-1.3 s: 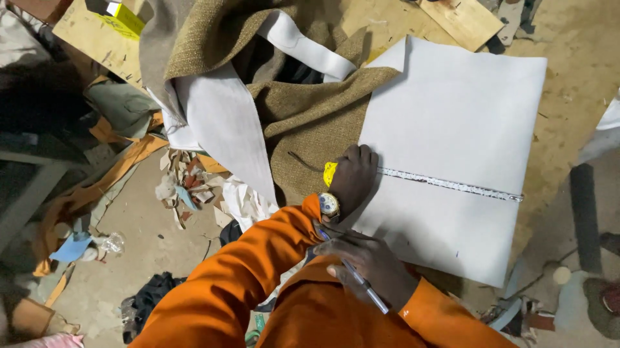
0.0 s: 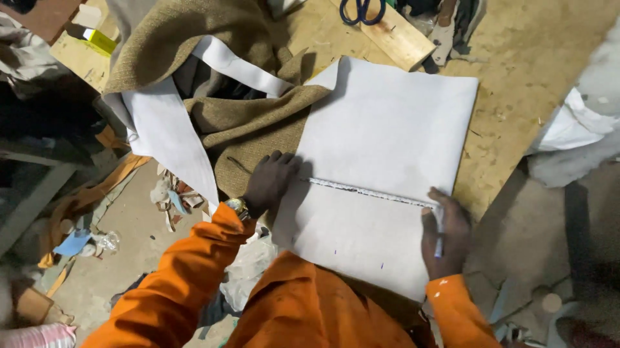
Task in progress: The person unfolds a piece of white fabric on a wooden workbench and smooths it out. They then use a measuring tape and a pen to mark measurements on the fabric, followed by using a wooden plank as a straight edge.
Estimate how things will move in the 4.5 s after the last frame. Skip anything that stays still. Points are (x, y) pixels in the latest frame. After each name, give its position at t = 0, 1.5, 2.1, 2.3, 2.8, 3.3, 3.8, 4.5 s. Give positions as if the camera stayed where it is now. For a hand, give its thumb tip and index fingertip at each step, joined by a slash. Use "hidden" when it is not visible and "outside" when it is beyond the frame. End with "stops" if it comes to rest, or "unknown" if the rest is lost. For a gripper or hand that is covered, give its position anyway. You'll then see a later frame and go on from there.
yellow tape measure: (363, 191) (374, 147) (377, 142) (374, 141) (362, 140) stops
blue ballpoint pen: (439, 238) (461, 180) (468, 179) (471, 169) (453, 136) (447, 136) (443, 137) (442, 138)
left hand: (295, 172)/(296, 169) (307, 134)/(305, 123) (306, 124)/(307, 114) (306, 123)/(308, 114) (309, 124)/(310, 112) (312, 125)/(310, 116) (311, 121)/(306, 118) (311, 127)/(309, 114)
right hand: (421, 211)/(426, 197) (455, 164)/(460, 162) (458, 163)/(464, 161) (462, 145)/(461, 135) (426, 141)/(422, 142) (420, 145)/(416, 144) stops

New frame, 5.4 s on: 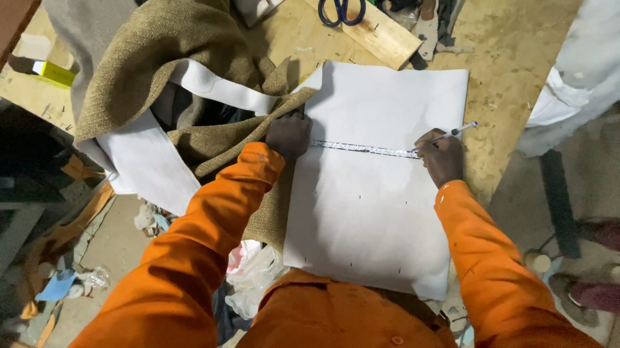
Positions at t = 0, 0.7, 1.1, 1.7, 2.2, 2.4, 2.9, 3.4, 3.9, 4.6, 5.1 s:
yellow tape measure: (361, 149) (361, 148) (357, 146) (349, 146) (347, 148) (346, 146) (346, 147) (318, 144) (317, 144) (347, 146) (376, 151)
blue ballpoint pen: (446, 136) (446, 135) (414, 125) (394, 126) (393, 128) (395, 128) (392, 125) (345, 121) (344, 123) (377, 162) (427, 206)
left hand: (304, 136)/(304, 125) (307, 125)/(305, 125) (305, 115)/(307, 123) (305, 128)/(301, 127) (308, 131)/(304, 131) (309, 132)/(305, 132) (309, 131)/(305, 131) (308, 134)/(305, 131) (308, 138)/(307, 134) (312, 138)/(308, 137) (313, 136)/(308, 134)
right hand: (421, 146)/(417, 147) (421, 145)/(417, 146) (387, 139)/(385, 137) (372, 140)/(370, 141) (374, 140)/(370, 142) (373, 140)/(370, 142) (369, 137)/(365, 136) (328, 134)/(326, 136) (328, 133)/(324, 135) (368, 139)/(363, 126) (420, 186)/(436, 168)

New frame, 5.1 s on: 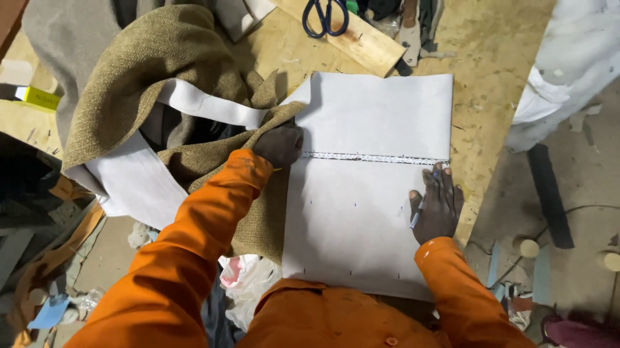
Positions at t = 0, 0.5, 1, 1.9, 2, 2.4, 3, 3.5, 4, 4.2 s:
yellow tape measure: (366, 158) (366, 147) (374, 114) (369, 102) (365, 103) (357, 103) stops
blue ballpoint pen: (419, 210) (450, 171) (447, 131) (457, 96) (449, 83) (440, 82) (437, 82) stops
left hand: (303, 147)/(299, 145) (296, 138)/(294, 138) (304, 112)/(300, 111) (305, 98)/(302, 98) (305, 96)/(301, 98) (304, 95)/(301, 93) (304, 96)/(300, 95) (297, 98)/(299, 96) stops
right hand: (412, 190)/(425, 172) (446, 157)/(458, 141) (445, 117)/(447, 109) (436, 87)/(432, 78) (422, 88)/(416, 84) (415, 95)/(411, 96) (413, 96)/(408, 96) stops

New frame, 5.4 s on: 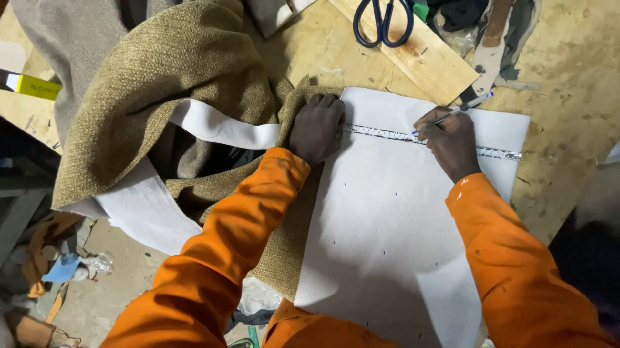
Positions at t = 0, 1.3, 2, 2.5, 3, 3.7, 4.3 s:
yellow tape measure: (387, 134) (386, 133) (382, 132) (430, 138) (430, 138) (426, 136) (354, 138)
blue ballpoint pen: (452, 113) (449, 116) (436, 108) (388, 102) (389, 104) (419, 172) (467, 286)
left hand: (341, 127)/(337, 122) (341, 125)/(337, 121) (341, 127)/(337, 122) (341, 125)/(337, 121) (341, 125)/(336, 121) (343, 127)/(338, 121) (345, 135)/(343, 134)
right hand: (423, 128)/(417, 129) (420, 128)/(414, 129) (400, 119)/(397, 118) (363, 118)/(361, 120) (364, 118)/(361, 121) (390, 145)/(381, 140) (455, 254)/(442, 238)

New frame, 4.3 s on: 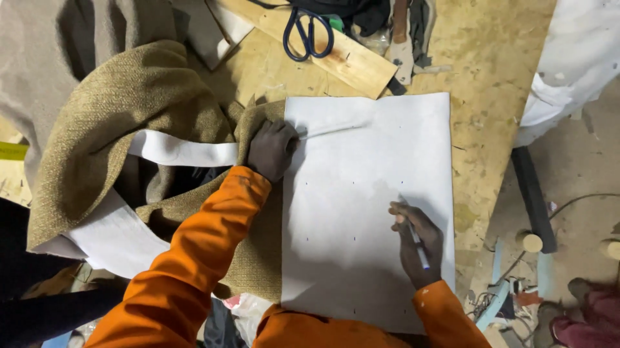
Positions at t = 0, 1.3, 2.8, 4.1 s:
yellow tape measure: (300, 138) (256, 62) (256, 62) hidden
blue ballpoint pen: (418, 243) (406, 204) (427, 199) (347, 237)
wooden plank: (320, 43) (292, 12) (259, 73) (232, 139)
left hand: (295, 139)/(293, 138) (361, 73)/(354, 69) (303, 179)/(301, 160) (278, 259)/(281, 253)
right hand: (401, 217)/(391, 207) (403, 183)/(396, 176) (400, 179)/(380, 175) (321, 215)/(319, 194)

